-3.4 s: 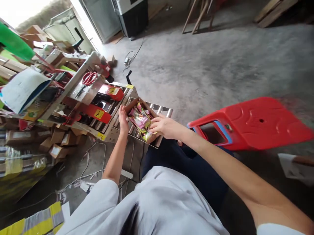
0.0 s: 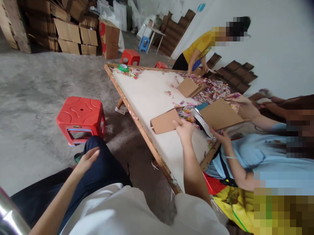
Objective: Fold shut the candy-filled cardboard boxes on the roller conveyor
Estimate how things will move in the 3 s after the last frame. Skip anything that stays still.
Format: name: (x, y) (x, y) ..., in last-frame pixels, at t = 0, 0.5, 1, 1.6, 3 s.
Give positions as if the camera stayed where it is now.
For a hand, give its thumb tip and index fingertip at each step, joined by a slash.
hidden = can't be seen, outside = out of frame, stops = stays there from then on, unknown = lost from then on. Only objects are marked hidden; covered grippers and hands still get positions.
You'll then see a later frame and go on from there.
candy-filled cardboard box: (165, 121) (77, 155) outside outside outside
right hand: (174, 121)/(175, 125) (90, 184)/(101, 183) outside unknown

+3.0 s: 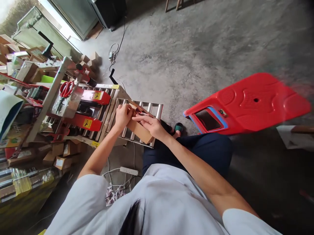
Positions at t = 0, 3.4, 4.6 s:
left hand: (130, 109)/(131, 108) (111, 123)/(113, 118) (121, 120)/(108, 108)
right hand: (140, 121)/(131, 120) (145, 130)/(141, 130) (129, 127)/(127, 121)

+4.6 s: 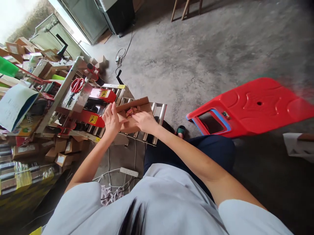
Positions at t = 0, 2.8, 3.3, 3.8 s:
candy-filled cardboard box: hidden hidden (177, 115) (134, 115)
left hand: (126, 116)/(115, 103) (243, 158)/(235, 141) (149, 112)/(153, 114) (116, 116)/(115, 115)

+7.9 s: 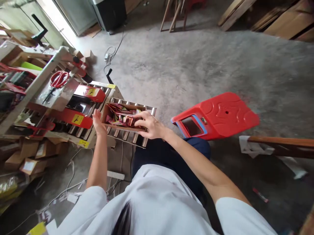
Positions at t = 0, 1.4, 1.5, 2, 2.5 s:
left hand: (93, 113)/(99, 108) (116, 123)/(117, 118) (113, 125)/(116, 117) (116, 117)/(108, 105) (122, 121)/(120, 116)
right hand: (138, 132)/(135, 126) (126, 122)/(121, 125) (127, 122)/(122, 125) (116, 117)/(112, 107) (119, 115)/(119, 115)

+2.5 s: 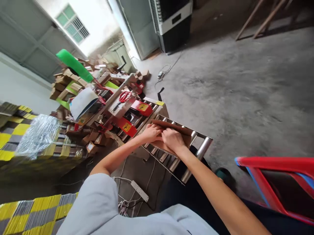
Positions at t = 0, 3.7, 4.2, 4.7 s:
candy-filled cardboard box: hidden (175, 141) (187, 139) (195, 155)
right hand: (162, 133)/(161, 133) (193, 155)/(189, 157) (158, 135)/(159, 127) (163, 136)/(163, 137)

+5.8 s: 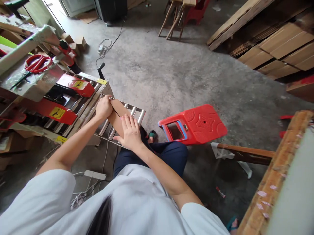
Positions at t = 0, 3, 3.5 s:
candy-filled cardboard box: hidden outside (233, 180)
right hand: (116, 134)/(123, 115) outside (208, 202)/(206, 204)

